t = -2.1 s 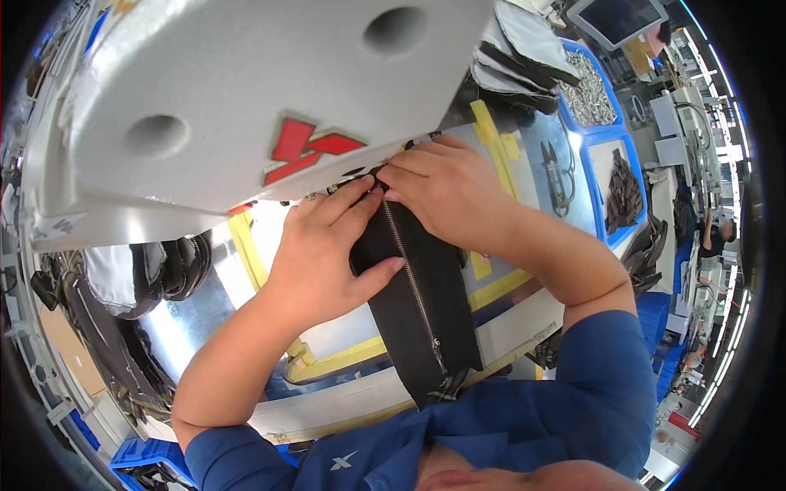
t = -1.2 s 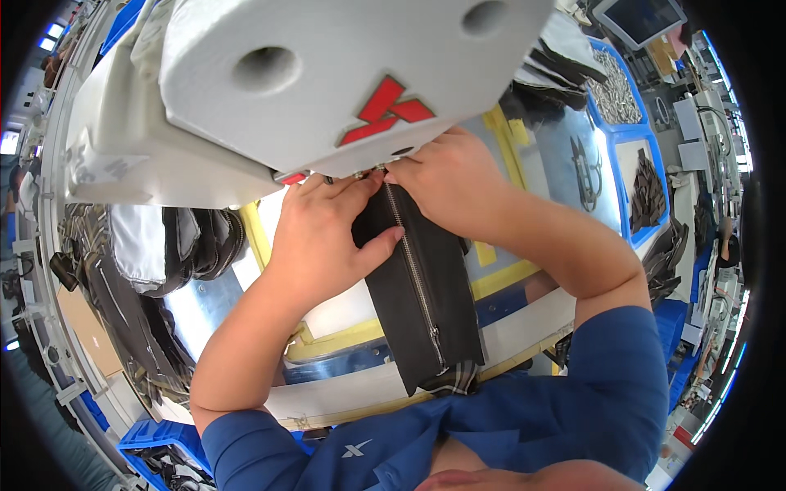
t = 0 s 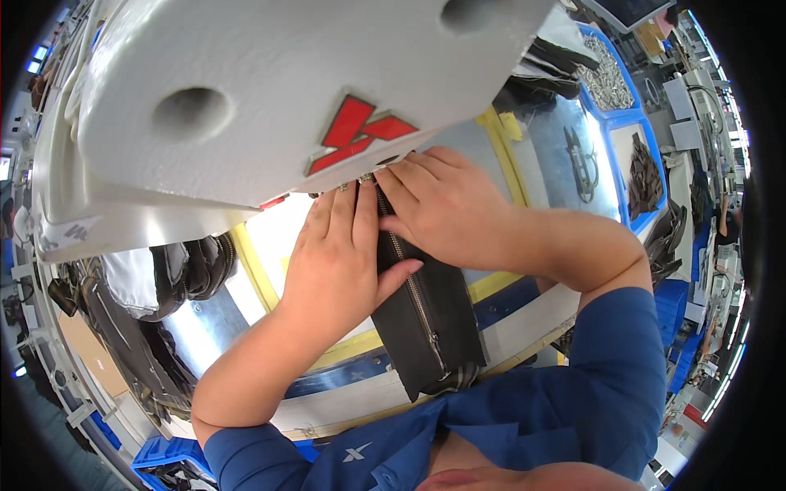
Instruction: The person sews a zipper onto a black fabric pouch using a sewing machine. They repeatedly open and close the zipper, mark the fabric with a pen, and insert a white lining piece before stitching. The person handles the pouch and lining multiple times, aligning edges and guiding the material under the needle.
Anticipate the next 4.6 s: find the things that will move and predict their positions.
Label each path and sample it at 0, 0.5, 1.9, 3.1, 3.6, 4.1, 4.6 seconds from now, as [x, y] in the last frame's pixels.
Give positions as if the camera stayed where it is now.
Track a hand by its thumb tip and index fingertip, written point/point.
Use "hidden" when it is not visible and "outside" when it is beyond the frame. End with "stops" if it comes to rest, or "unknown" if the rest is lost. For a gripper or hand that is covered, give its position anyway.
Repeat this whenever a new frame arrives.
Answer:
long black fabric panel with zipper: [415, 292] [411, 280] [412, 291] [440, 336] stops
small zippered pouch with white backing and plaid lining: hidden hidden hidden [403, 267] [406, 264] [392, 255] [404, 245]
left hand: [406, 266]/[361, 183] [415, 290]/[355, 187] [393, 265]/[350, 181] [360, 238]/[351, 218] [354, 263]/[354, 260] [342, 286]/[342, 297] [344, 275]/[310, 256]
right hand: [390, 226]/[386, 172] [388, 254]/[387, 174] [386, 244]/[382, 159] [413, 223]/[420, 211] [433, 244]/[430, 244] [448, 269]/[465, 263] [466, 271]/[479, 278]

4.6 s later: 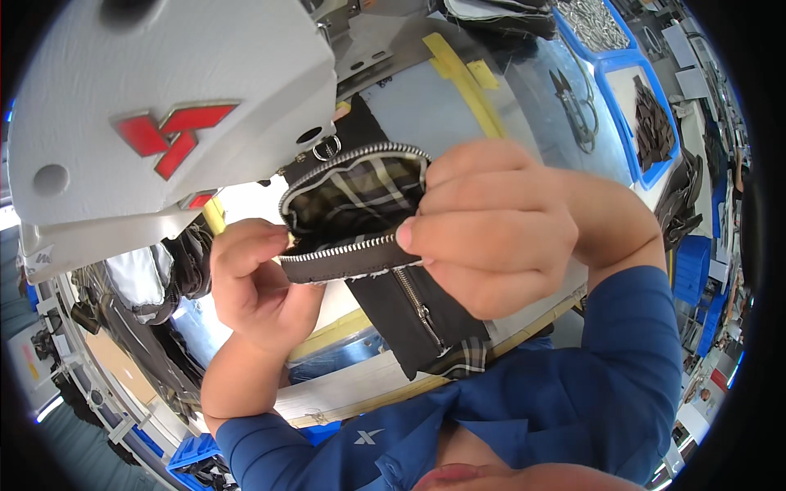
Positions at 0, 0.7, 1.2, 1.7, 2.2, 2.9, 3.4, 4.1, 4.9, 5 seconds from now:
small zippered pouch with white backing and plaid lining: [359, 221] [316, 205] [376, 156] [346, 247] [354, 288] [359, 293] [361, 291] [370, 276] [358, 262] [355, 261]
left hand: [313, 258]/[272, 244] [269, 236]/[242, 210] [294, 219]/[280, 194] [269, 211]/[275, 192] [312, 213]/[307, 180] [315, 216]/[317, 190] [305, 218]/[309, 193] [357, 272]/[328, 241] [315, 313]/[323, 335] [313, 311]/[319, 334]
right hand: [427, 243]/[439, 251] [399, 284]/[391, 288] [383, 285]/[368, 262] [408, 210]/[393, 197] [409, 268]/[430, 256] [409, 279]/[430, 261] [411, 278]/[433, 262] [403, 242]/[383, 229] [438, 273]/[442, 283] [436, 271]/[439, 283]

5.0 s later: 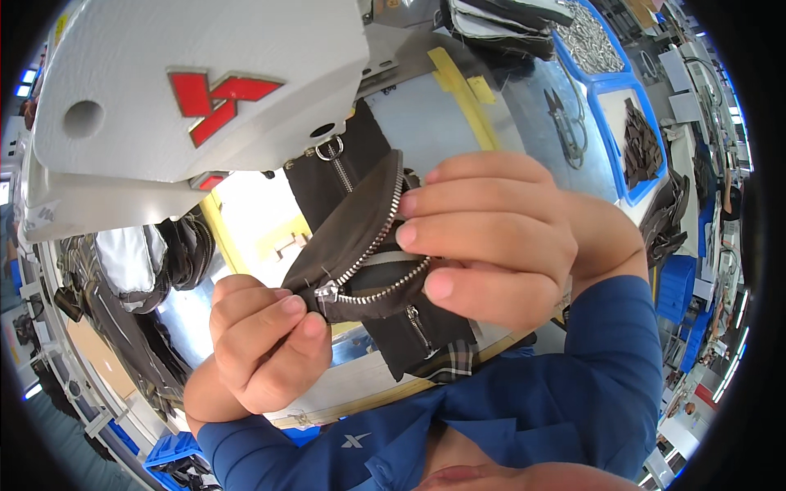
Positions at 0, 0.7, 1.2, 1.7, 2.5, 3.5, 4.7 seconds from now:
small zippered pouch with white backing and plaid lining: [359, 252] [358, 227] [349, 238] [350, 250] [342, 256] [325, 243] [345, 251]
left hand: [309, 304]/[317, 325] [336, 268]/[302, 248] [322, 295]/[293, 309] [301, 308]/[269, 337] [267, 303]/[261, 340] [290, 273]/[252, 290] [294, 300]/[273, 337]
right hand: [437, 263]/[442, 271] [404, 248]/[393, 249] [410, 240]/[422, 252] [441, 251]/[465, 259] [462, 269]/[480, 268] [467, 306]/[467, 296] [437, 255]/[450, 279]

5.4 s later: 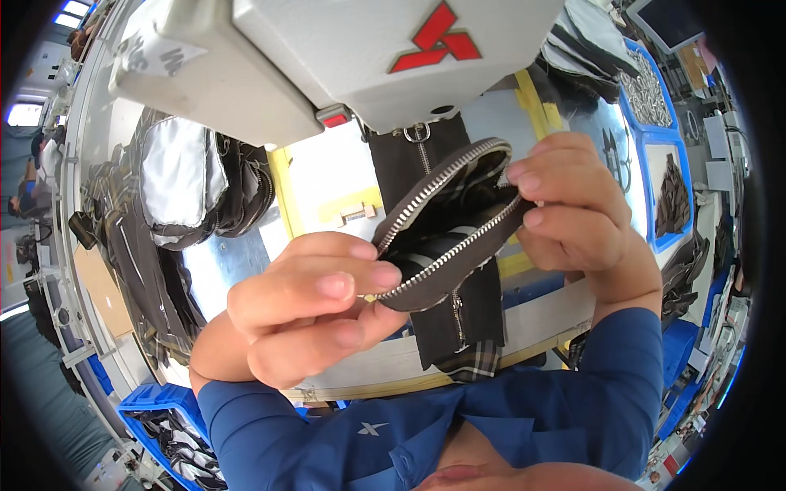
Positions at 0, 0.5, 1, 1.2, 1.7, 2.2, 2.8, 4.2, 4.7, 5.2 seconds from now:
small zippered pouch with white backing and plaid lining: [448, 227] [438, 227] [442, 204] [453, 215] [443, 224] [430, 235] [454, 238] [460, 212] [446, 205] [441, 208]
left hand: [400, 288]/[348, 332] [402, 289]/[356, 313] [404, 249]/[402, 253] [395, 239]/[400, 240] [384, 254]/[395, 268] [375, 290]/[402, 303] [400, 272]/[420, 272] [379, 248]/[403, 257] [380, 243]/[403, 253] [360, 253]/[405, 263]
right hand: [514, 209]/[535, 215] [500, 199]/[510, 195] [491, 251]/[490, 241] [501, 252]/[505, 249] [503, 252]/[510, 252] [506, 256]/[514, 247] [501, 259]/[513, 256] [495, 254]/[503, 253] [485, 248]/[496, 244] [501, 263]/[498, 251]

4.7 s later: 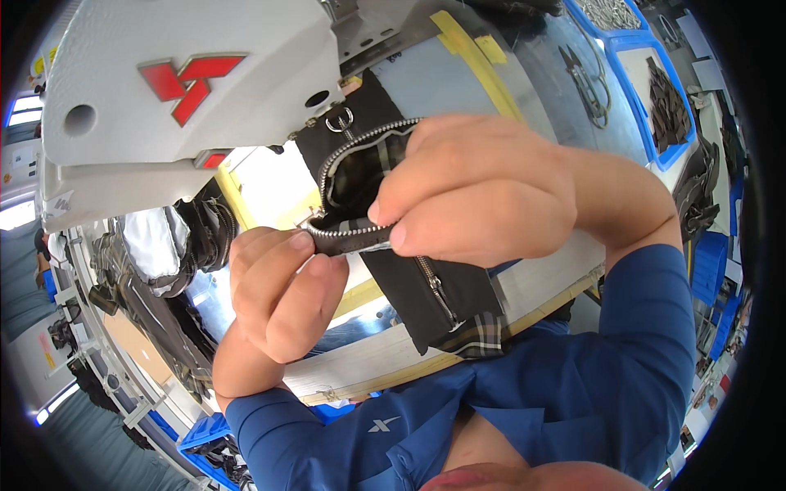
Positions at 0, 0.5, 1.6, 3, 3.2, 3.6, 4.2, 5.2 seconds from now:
small zippered pouch with white backing and plaid lining: [359, 194] [349, 201] [338, 196] [350, 212] [358, 215] [392, 197] [393, 218] [343, 209]
left hand: [325, 245]/[326, 257] [308, 261]/[326, 267] [276, 256]/[270, 254] [286, 287]/[300, 306] [325, 293]/[341, 299] [360, 268]/[318, 268] [347, 286]/[327, 298] [266, 270]/[243, 271]
right hand: [409, 230]/[405, 227] [422, 245]/[406, 236] [445, 260]/[447, 258] [467, 224]/[471, 240] [443, 226]/[439, 241] [450, 226]/[452, 238] [456, 244]/[468, 255] [410, 200]/[398, 189]

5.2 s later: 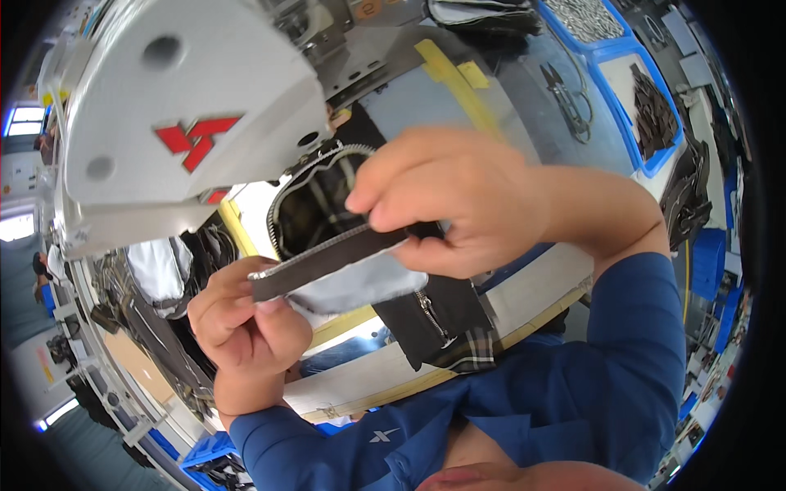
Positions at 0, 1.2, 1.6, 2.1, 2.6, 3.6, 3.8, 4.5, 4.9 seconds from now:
small zippered pouch with white backing and plaid lining: [334, 239] [329, 238] [332, 230] [339, 243] [341, 232] [395, 306] [383, 320] [403, 311] [418, 330]
left hand: [266, 295]/[245, 296] [276, 266]/[258, 270] [270, 281]/[249, 280] [265, 311]/[253, 325] [289, 291]/[257, 308] [383, 297]/[375, 274] [400, 336]/[386, 293] [401, 323]/[391, 309] [389, 334]/[387, 330]
right hand: [395, 229]/[382, 222] [445, 283]/[452, 292] [439, 266]/[445, 274] [447, 252]/[454, 261] [437, 234]/[441, 235] [422, 330]/[421, 319] [412, 325]/[417, 316] [428, 316]/[440, 310] [428, 331]/[421, 329]

